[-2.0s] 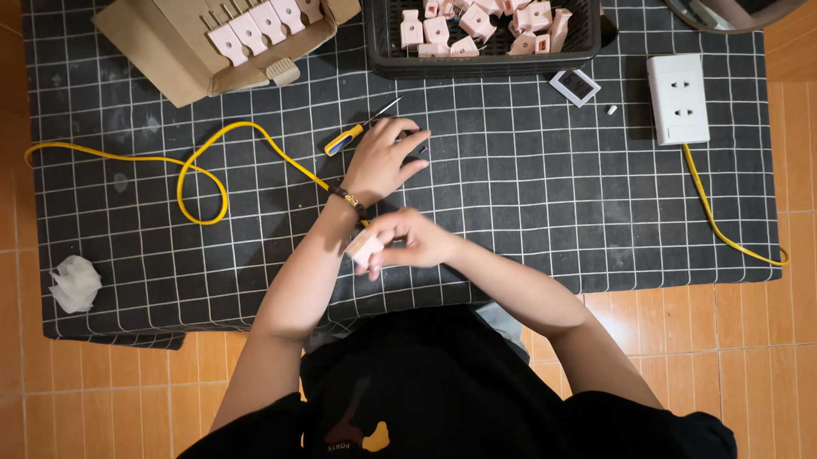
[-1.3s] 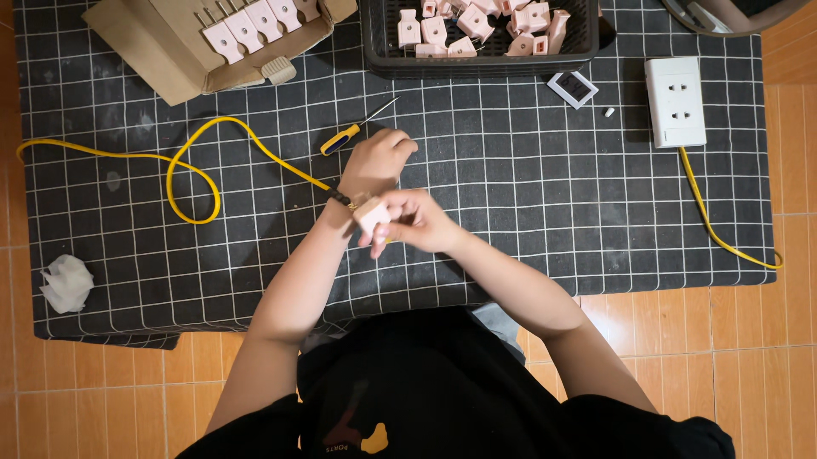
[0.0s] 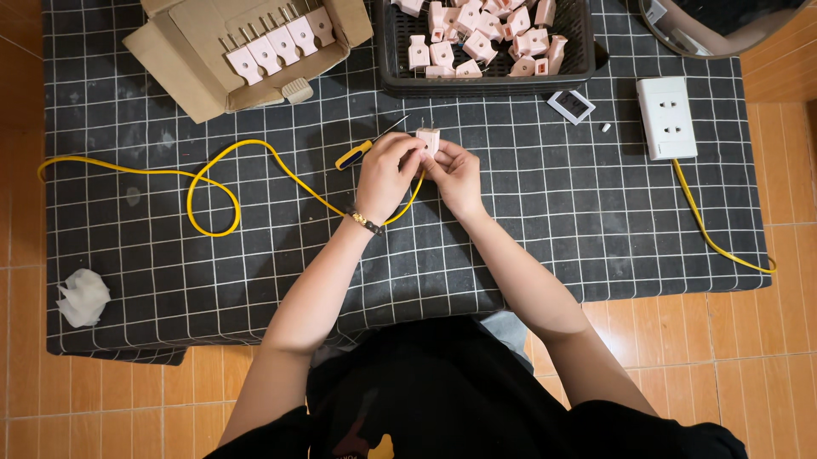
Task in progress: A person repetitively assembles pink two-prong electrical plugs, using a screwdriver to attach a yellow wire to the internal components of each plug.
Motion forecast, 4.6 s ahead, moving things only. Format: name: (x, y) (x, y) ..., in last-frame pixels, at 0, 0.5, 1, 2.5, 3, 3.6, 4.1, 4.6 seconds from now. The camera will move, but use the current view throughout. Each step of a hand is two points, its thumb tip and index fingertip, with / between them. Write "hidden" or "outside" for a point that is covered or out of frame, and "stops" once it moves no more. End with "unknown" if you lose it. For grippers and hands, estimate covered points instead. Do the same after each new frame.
pink plug with yellow cable: (428, 142) (423, 147) (433, 141) (468, 119) stops
yellow and blue screwdriver: (357, 153) (357, 153) (370, 146) (407, 148) stops
left hand: (420, 150)/(424, 144) (429, 154)/(428, 136) (370, 155)/(373, 113) (415, 150)/(415, 141) (412, 145)/(408, 146) (414, 148)/(403, 144) (415, 150)/(417, 148) (407, 144)/(397, 124)
right hand: (419, 152)/(420, 139) (415, 159)/(414, 142) (427, 153)/(425, 138) (461, 127)/(465, 122) (457, 130)/(467, 126) stops

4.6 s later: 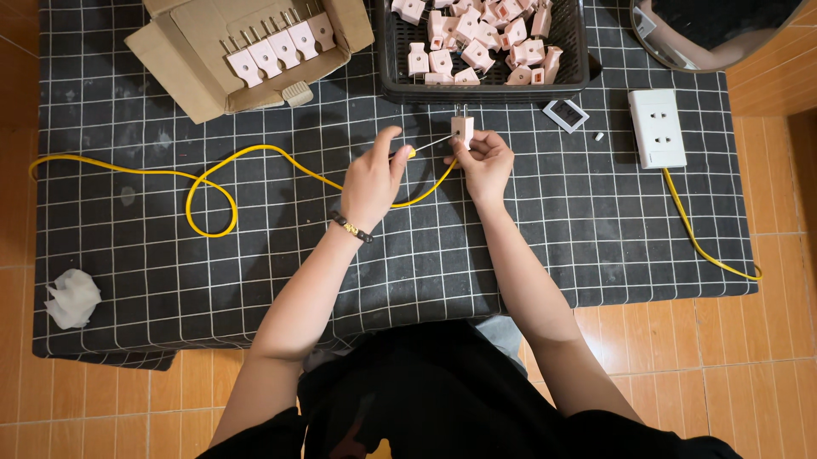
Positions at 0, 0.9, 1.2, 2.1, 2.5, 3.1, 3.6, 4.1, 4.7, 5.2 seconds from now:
left hand: (407, 149)/(398, 130) (410, 155)/(420, 143) (410, 154)/(417, 135) (408, 155)/(419, 135) (406, 154)/(417, 135) (410, 155)/(413, 125) (404, 146)/(396, 120) (399, 144)/(390, 115) (410, 151)/(417, 133) (397, 150)/(414, 126)

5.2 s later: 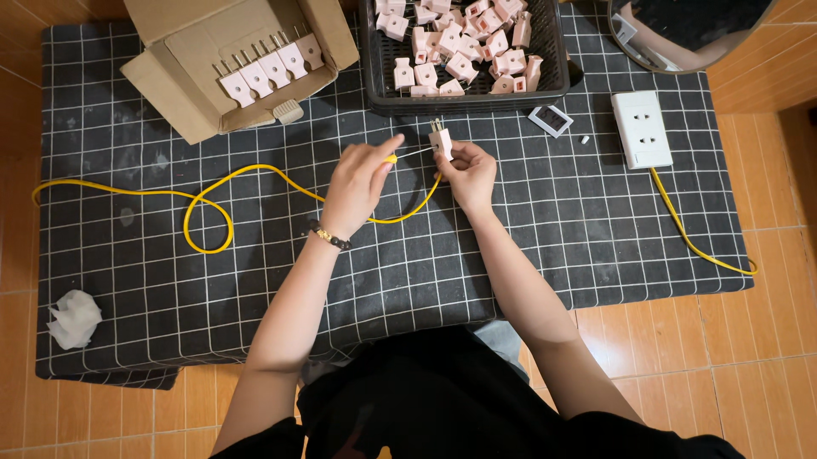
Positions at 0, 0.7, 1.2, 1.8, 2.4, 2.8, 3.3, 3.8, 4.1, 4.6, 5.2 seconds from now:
pink plug with yellow cable: (440, 143) (458, 140) (449, 145) (444, 179) (445, 194) (441, 198) (408, 184) (411, 165) (417, 164) (404, 182) (415, 180)
yellow and blue screwdriver: (388, 159) (324, 140) (304, 138) stops
white power strip: (641, 130) (641, 130) (641, 130) (641, 130) (643, 127) (659, 148) (437, 182) (433, 177) (438, 174) (435, 181) (435, 185)
left hand: (384, 161)/(400, 138) (328, 148)/(327, 135) (450, 226)/(455, 227) (442, 204)/(446, 180) (446, 206)/(444, 189) (443, 210)/(439, 190) (415, 199)/(411, 172) (421, 171)/(416, 158) (420, 171)/(413, 158) (423, 179)/(414, 180) (439, 179)/(420, 181)
right hand: (432, 155)/(441, 143) (450, 147)/(453, 134) (461, 147)/(444, 130) (446, 182)/(436, 178) (606, 146)/(670, 123) (626, 163)/(686, 149) (441, 209)/(444, 157) (432, 220)/(441, 152) (437, 204)/(447, 149) (436, 211)/(442, 154) (434, 215)/(439, 159)

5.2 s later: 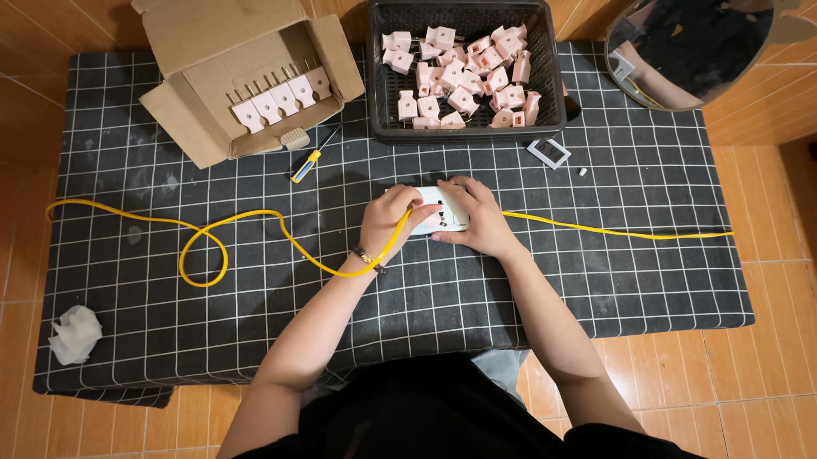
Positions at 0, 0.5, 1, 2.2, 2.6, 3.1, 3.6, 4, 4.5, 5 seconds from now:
left hand: (437, 205)/(419, 207) (436, 213)/(425, 202) (429, 210)/(431, 192) (428, 202)/(432, 190) (428, 209)/(428, 182) (425, 233)/(409, 171) stops
right hand: (432, 239)/(438, 185) (424, 226)/(427, 200) (414, 228)/(423, 206) (426, 235)/(438, 182) (427, 233)/(442, 182) (433, 236)/(454, 164) (435, 236)/(451, 168) (436, 235)/(461, 163) stops

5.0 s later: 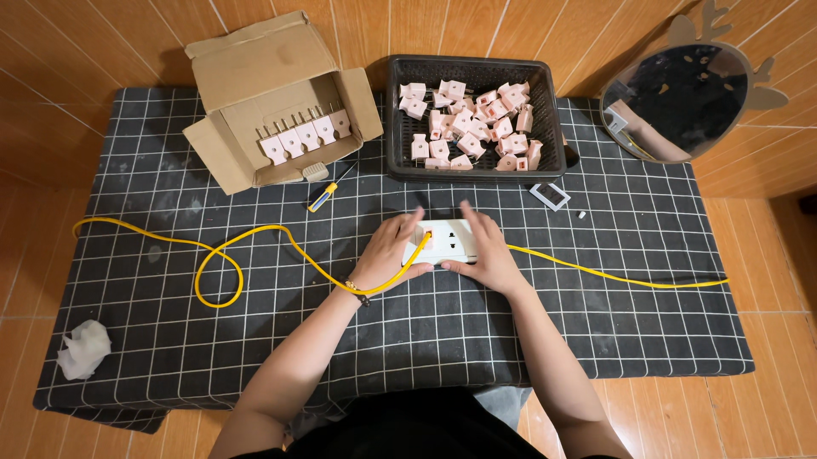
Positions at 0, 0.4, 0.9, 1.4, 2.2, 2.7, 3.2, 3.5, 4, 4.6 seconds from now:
right hand: (442, 269)/(464, 202) (442, 266)/(483, 198) (444, 267)/(475, 200) (443, 266)/(474, 200) (444, 268)/(452, 216) (442, 269)/(457, 210) (442, 268)/(459, 206) (443, 267)/(452, 216) (445, 267)/(452, 217) (443, 266)/(464, 202)

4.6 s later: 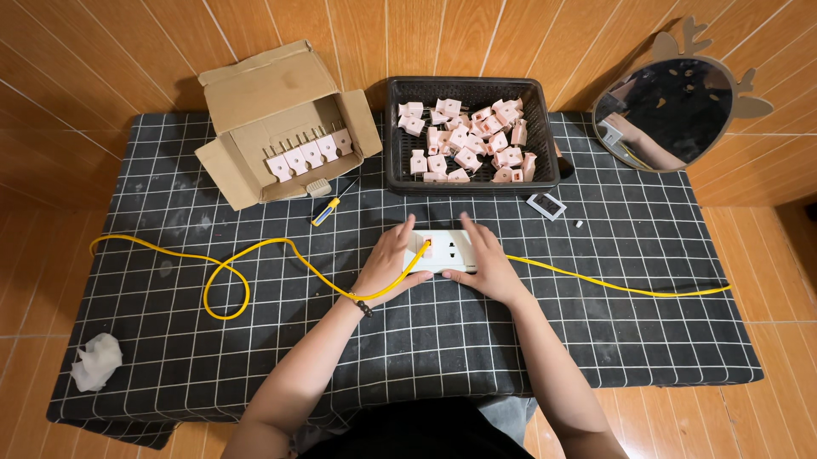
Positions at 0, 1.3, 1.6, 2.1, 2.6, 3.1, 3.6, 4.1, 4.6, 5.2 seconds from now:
right hand: (443, 276)/(461, 213) (444, 277)/(457, 220) (443, 276)/(470, 209) (442, 277)/(463, 210) (444, 277)/(454, 222) (444, 277)/(452, 227) (445, 277)/(451, 228) (444, 277)/(452, 226) (445, 276)/(450, 228) (443, 276)/(456, 219)

